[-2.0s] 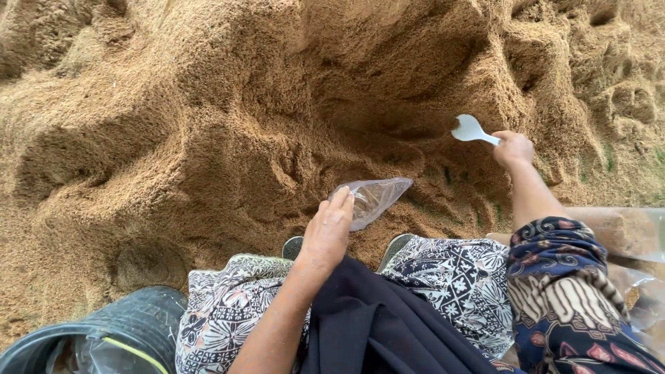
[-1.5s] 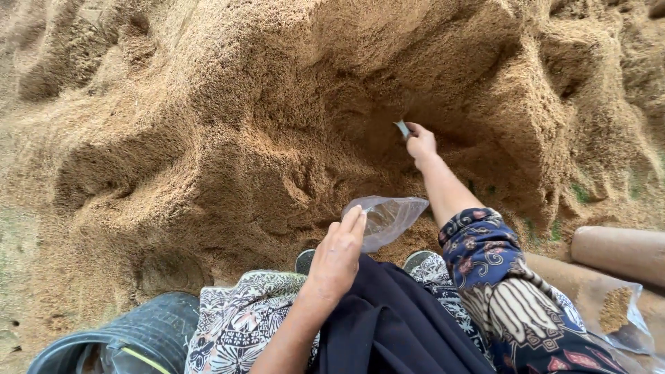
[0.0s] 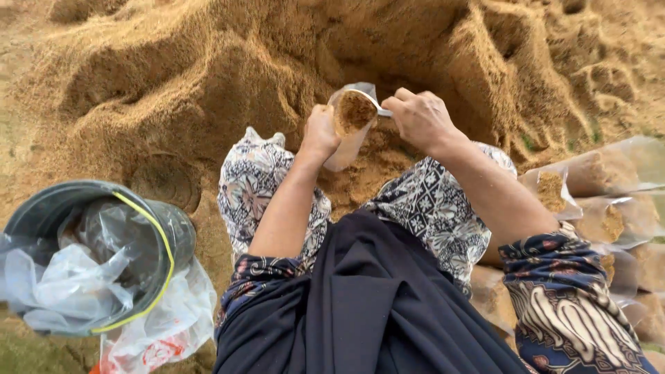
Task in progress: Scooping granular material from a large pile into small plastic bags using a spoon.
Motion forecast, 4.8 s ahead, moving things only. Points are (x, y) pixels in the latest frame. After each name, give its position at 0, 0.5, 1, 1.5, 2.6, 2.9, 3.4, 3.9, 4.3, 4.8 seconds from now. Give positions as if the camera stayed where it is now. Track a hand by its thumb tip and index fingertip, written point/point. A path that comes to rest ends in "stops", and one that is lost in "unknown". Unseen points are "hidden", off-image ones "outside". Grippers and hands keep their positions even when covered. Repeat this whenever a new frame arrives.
white plastic spoon: (367, 104) (400, 60) (413, 140) (348, 120) (347, 103) (334, 106) (443, 86) (388, 87) (351, 104) (367, 72)
small clear plastic bag: (350, 130) (332, 120) (336, 114) (331, 117) (335, 135) (334, 129) (336, 119) stops
left hand: (332, 132)/(332, 116) (309, 137)/(319, 108) (313, 136)/(317, 106) (306, 131)/(314, 104) (315, 125)/(314, 99) (312, 126)/(310, 99) (307, 129)/(313, 104) (314, 122)/(317, 94) (310, 121)/(316, 96) (320, 130)/(311, 104)
right hand: (394, 113)/(388, 109) (426, 93)/(421, 76) (387, 167)/(405, 153) (350, 128)/(351, 117) (377, 113)/(366, 104) (376, 108)/(361, 106) (440, 115)/(442, 101) (384, 114)/(387, 101) (354, 107)/(355, 98) (389, 84)/(377, 71)

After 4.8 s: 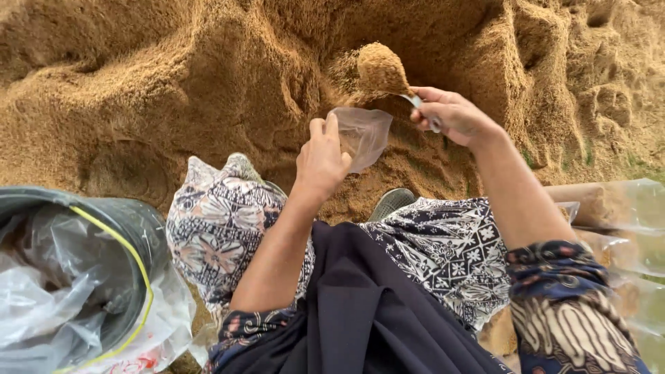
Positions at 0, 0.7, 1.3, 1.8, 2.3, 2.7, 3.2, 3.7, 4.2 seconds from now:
white plastic spoon: (397, 90) (371, 117) (370, 118) (342, 105) (384, 83) (393, 125) (385, 87) (394, 105) (350, 95)
small clear plastic bag: (359, 138) (356, 145) (355, 140) (351, 139) (358, 138) (355, 152) (350, 149) (354, 142) (355, 139)
left hand: (340, 153)/(331, 119) (329, 153)/(332, 118) (337, 160)/(346, 131) (335, 156)/(342, 125) (329, 144)/(334, 119) (330, 149)/(331, 117) (330, 154)/(331, 123) (329, 155)/(326, 154) (311, 142)/(337, 132)
right hand: (421, 109)/(408, 90) (426, 125)/(405, 118) (393, 136)/(392, 128) (343, 107)/(343, 101) (402, 95)/(397, 82) (420, 139)/(410, 123) (432, 104)/(420, 97) (411, 121)/(410, 111) (356, 101)/(353, 92)

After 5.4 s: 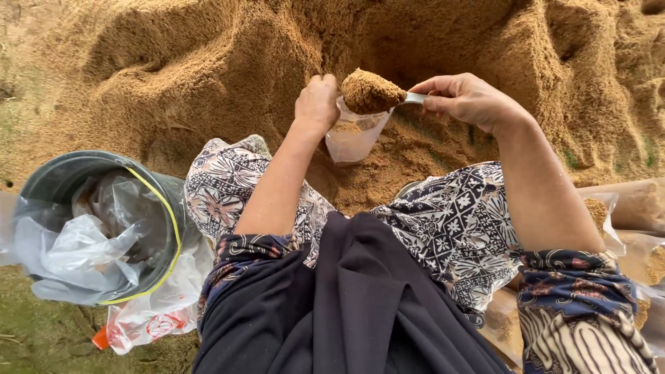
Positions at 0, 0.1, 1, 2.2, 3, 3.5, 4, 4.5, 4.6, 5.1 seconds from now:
white plastic spoon: (390, 97) (389, 98) (375, 86) (381, 117) (360, 85) (383, 71) (359, 85) (426, 76) (422, 93) (359, 87)
small clear plastic bag: (354, 133) (353, 134) (367, 121) (357, 120) (356, 121) (357, 117) (356, 118) (354, 113) (354, 114) (348, 104)
left hand: (326, 104)/(329, 95) (329, 106)/(335, 93) (360, 130)/(354, 120) (338, 117)/(332, 125) (323, 109)/(336, 101) (324, 102)/(338, 88) (327, 102)/(338, 84) (326, 104)/(338, 85) (322, 107)/(336, 88) (329, 101)/(341, 80)
right hand: (424, 106)/(412, 95) (423, 108)/(411, 97) (414, 88)/(404, 86) (400, 123)/(398, 119) (366, 91)/(365, 88) (406, 82)/(403, 75) (397, 90)/(391, 91) (452, 82)/(448, 76) (443, 102)/(440, 97) (361, 90)/(362, 84)

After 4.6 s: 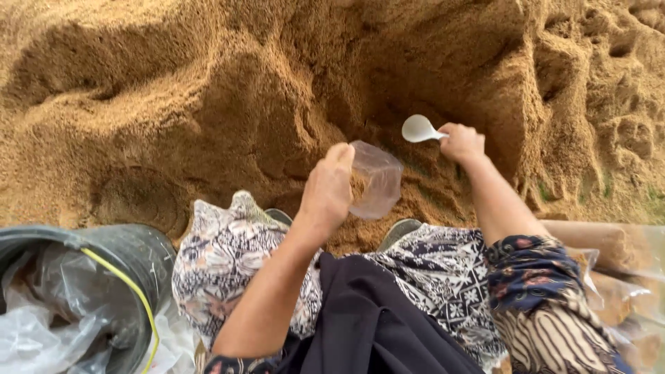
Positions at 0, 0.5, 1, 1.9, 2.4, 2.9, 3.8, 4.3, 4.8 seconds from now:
white plastic spoon: (421, 129) (356, 120) (372, 110) (379, 159) (438, 100) (388, 103) (397, 113) (400, 166) (431, 95)
left hand: (337, 173)/(351, 148) (349, 172)/(361, 145) (334, 168)/(351, 145) (339, 162)/(353, 136) (337, 170)/(352, 145) (347, 182)/(362, 146) (344, 156)/(357, 138) (341, 155)/(357, 138) (347, 160)/(358, 139)
right hand: (442, 141)/(438, 134) (359, 123)/(359, 116) (383, 120)/(378, 111) (427, 164)/(414, 164) (458, 124)/(454, 110) (390, 119)/(393, 105) (418, 125)/(406, 114) (431, 170)/(417, 161) (481, 107)/(468, 104)

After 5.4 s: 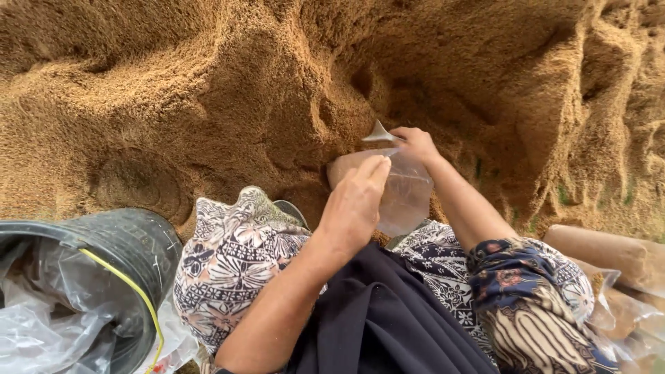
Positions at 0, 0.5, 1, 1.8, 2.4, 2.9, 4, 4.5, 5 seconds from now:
white plastic spoon: (378, 133) (371, 110) (430, 123) (447, 118) (397, 105) (379, 91) (377, 180) (368, 197) (374, 162)
small clear plastic bag: (393, 189) (388, 191) (393, 175) (393, 180) (388, 182) (391, 191) (375, 180) (376, 170) (370, 170)
left hand: (362, 188)/(388, 161) (366, 184)/(390, 159) (369, 156)/(376, 147) (358, 166)/(376, 143) (358, 181)/(379, 155) (362, 179)/(383, 158) (356, 157)/(364, 152) (364, 163)/(356, 168) (361, 165)/(355, 166)
right hand: (393, 142)/(390, 132) (372, 115)/(371, 108) (460, 141)/(453, 125) (502, 143)/(492, 135) (412, 116)/(410, 107) (388, 101)/(385, 91) (417, 187)/(414, 184) (394, 195)/(390, 184) (373, 169)/(371, 165)

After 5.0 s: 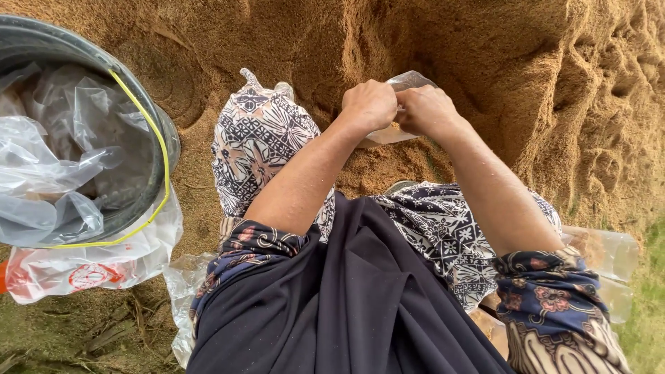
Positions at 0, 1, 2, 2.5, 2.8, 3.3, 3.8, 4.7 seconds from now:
white plastic spoon: (399, 108) hidden hidden hidden (399, 103) (430, 99) (428, 118) (408, 129)
small clear plastic bag: (395, 112) (400, 114) (389, 106) (399, 113) (398, 119) (403, 121) (411, 122) (406, 134)
left hand: (389, 103)/(381, 109) (385, 108)/(377, 114) (381, 118)/(375, 129) (388, 124)/(380, 131) (386, 120)/(372, 116) (385, 106)/(404, 78) (400, 96)/(401, 101) (400, 110)/(414, 111)
right hand: (396, 114)/(394, 113) (390, 117)/(388, 116) (408, 111)/(407, 121) (401, 113)/(400, 119) (434, 118)/(432, 109) (451, 157)/(439, 129) (460, 145)/(441, 145) (432, 138)/(423, 137)

